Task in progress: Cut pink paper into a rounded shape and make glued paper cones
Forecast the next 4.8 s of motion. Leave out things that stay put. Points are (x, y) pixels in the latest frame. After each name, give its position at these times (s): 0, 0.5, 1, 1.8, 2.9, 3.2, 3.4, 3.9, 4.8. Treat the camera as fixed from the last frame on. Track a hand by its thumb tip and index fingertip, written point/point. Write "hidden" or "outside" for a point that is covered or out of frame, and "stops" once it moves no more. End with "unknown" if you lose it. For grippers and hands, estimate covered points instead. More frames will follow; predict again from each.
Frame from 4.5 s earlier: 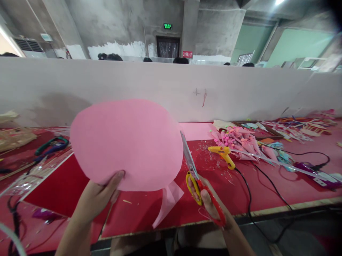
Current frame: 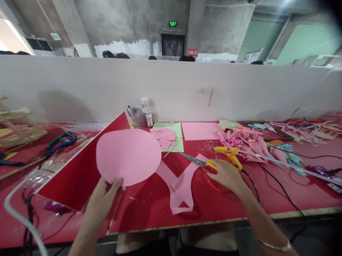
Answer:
rounded pink paper sheet: (129, 156) (119, 166) (123, 161) (118, 162) (164, 153) stops
red and yellow scissors: (205, 165) (183, 139) stops
long curved pink paper offcut: (185, 178) (185, 178) (185, 178) (185, 189) (222, 142) (236, 143) (254, 136) (257, 141) (176, 186)
pointed pink paper offcut: (169, 178) (169, 178) (169, 178) (160, 169) (175, 172) (165, 182) (171, 189) (182, 187) (164, 197)
left hand: (123, 177)/(121, 176) (111, 190)/(110, 186) (116, 183)/(114, 181) (110, 187)/(106, 183) (159, 170)/(144, 153) (192, 178)/(200, 185) (186, 178)/(190, 187) (200, 229)/(206, 201) (166, 187)/(163, 182)
right hand: (209, 171)/(209, 164) (183, 142)/(185, 139) (182, 169)/(176, 156) (170, 178)/(171, 182) (214, 142)/(207, 146) (225, 137)/(222, 142) (255, 130)/(260, 140) (261, 144)/(260, 146) (176, 192)/(171, 176)

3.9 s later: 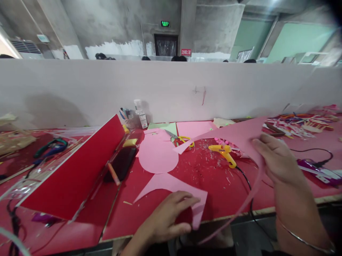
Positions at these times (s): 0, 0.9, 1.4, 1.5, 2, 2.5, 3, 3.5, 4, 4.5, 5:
long curved pink paper offcut: (247, 139) (171, 187) (174, 188) (180, 193) (178, 194) (177, 202) (211, 200) (168, 185) (207, 159) (172, 172) (173, 177)
pointed pink paper offcut: (176, 188) (160, 199) (164, 193) (172, 194) (168, 197) (167, 213) (152, 201) (165, 188) (145, 169) (166, 170) (168, 181)
left hand: (193, 230)/(199, 201) (161, 189)/(159, 184) (160, 186)/(161, 174) (168, 187)/(170, 177) (169, 193)/(167, 193) (173, 198)/(168, 209) (150, 172)/(147, 182) (161, 166)/(166, 164) (137, 166)/(140, 174) (166, 169)/(170, 160) (164, 177)/(165, 176)
right hand: (250, 141)/(250, 143) (171, 193)/(166, 177) (173, 182)/(175, 185) (171, 185)/(173, 186) (173, 193)/(180, 195) (176, 199)/(183, 200) (202, 183)/(197, 188) (173, 165)/(172, 163) (208, 155)/(216, 149) (170, 170)/(168, 157) (180, 158)/(180, 160)

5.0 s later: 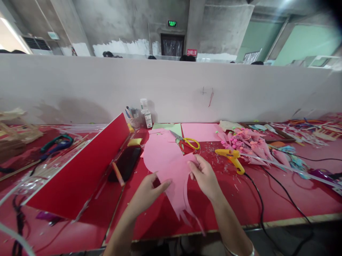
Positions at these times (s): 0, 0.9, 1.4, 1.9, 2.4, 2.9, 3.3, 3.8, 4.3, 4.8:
long curved pink paper offcut: (180, 181) (171, 192) (170, 195) (160, 181) (158, 175) (171, 187) (171, 202) (203, 213) (177, 181) (172, 181)
pointed pink paper offcut: (174, 185) (167, 194) (164, 195) (153, 177) (153, 168) (165, 177) (166, 193) (159, 177) (174, 175) (167, 176)
left hand: (171, 181)/(171, 179) (171, 179)/(176, 181) (171, 175)/(163, 186) (149, 155)/(147, 164) (141, 160)/(145, 159) (158, 165)/(156, 169) (171, 180)/(163, 191) (159, 164)/(157, 175) (172, 170)/(174, 168) (165, 173)/(164, 172)
right hand: (188, 162)/(188, 164) (178, 177)/(174, 174) (171, 177)/(175, 184) (173, 128)/(172, 135) (156, 127)/(157, 131) (161, 167)/(164, 171) (169, 185)/(176, 188) (199, 187)/(198, 196) (173, 171)/(174, 171) (175, 176)/(179, 183)

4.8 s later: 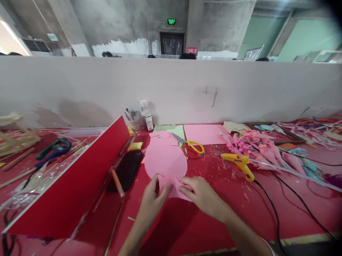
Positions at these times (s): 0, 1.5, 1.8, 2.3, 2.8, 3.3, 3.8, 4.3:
rounded pink paper sheet: (166, 160) (166, 160) (166, 160) (166, 160) (162, 155) (182, 164) (184, 214) (190, 219)
long curved pink paper offcut: (176, 188) (162, 139) (165, 141) stops
pointed pink paper offcut: (171, 187) (159, 137) hidden hidden hidden hidden hidden hidden
left hand: (169, 183)/(168, 181) (161, 134)/(165, 145) (160, 132)/(158, 131) (156, 139)/(153, 137) (157, 136)/(155, 131) (154, 142)/(153, 131) (160, 186)/(161, 180) (165, 187)/(165, 178)
right hand: (180, 187)/(184, 195) (165, 133)/(160, 131) (179, 140)/(179, 138) (182, 142)/(183, 141) (181, 138)/(183, 133) (202, 144)/(201, 133) (220, 254)/(203, 201) outside/(203, 229)

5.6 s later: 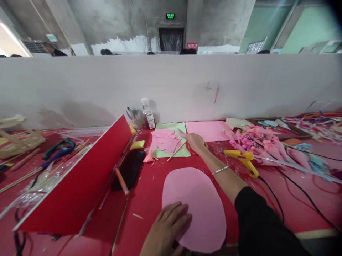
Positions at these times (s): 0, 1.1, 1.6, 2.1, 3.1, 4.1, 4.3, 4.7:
rounded pink paper sheet: (194, 208) (192, 204) (191, 196) (191, 196) (188, 196) (192, 197) stops
left hand: (176, 242)/(193, 217) (173, 235)/(192, 222) (175, 204)/(167, 186) (170, 199)/(174, 192) (207, 253)/(206, 209) (166, 254)/(174, 217) (161, 253)/(170, 216) (161, 239)/(167, 217)
right hand: (186, 141)/(186, 137) (220, 226)/(211, 221) (210, 193)/(213, 200) (209, 192)/(206, 181) (210, 193)/(205, 184) (208, 242)/(199, 211) (227, 238)/(217, 210) (223, 219)/(215, 200)

